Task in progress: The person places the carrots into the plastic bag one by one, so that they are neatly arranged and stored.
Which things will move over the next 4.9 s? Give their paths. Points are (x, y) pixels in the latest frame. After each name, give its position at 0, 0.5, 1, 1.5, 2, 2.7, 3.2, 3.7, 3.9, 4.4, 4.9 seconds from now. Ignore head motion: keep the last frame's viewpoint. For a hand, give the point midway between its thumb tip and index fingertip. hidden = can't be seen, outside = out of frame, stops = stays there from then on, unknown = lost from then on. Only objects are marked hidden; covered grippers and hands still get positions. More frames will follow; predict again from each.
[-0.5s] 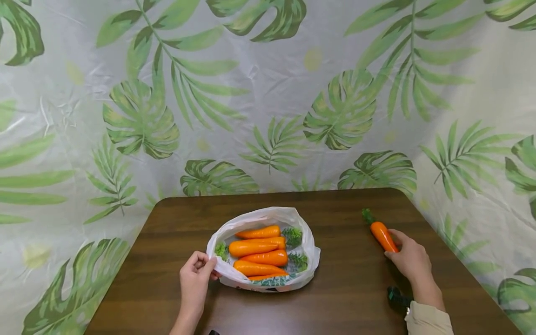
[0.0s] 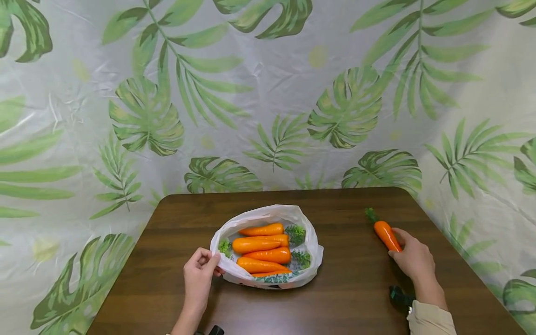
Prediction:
orange carrot with green top: (386, 234) (382, 231) (376, 229) (368, 226) (357, 222) (340, 213) (326, 207) (310, 208) (303, 208) (286, 209) (271, 217)
right hand: (392, 240) (389, 237) (382, 234) (374, 230) (365, 226) (349, 219) (334, 212) (319, 213) (313, 213) (297, 213) (282, 220)

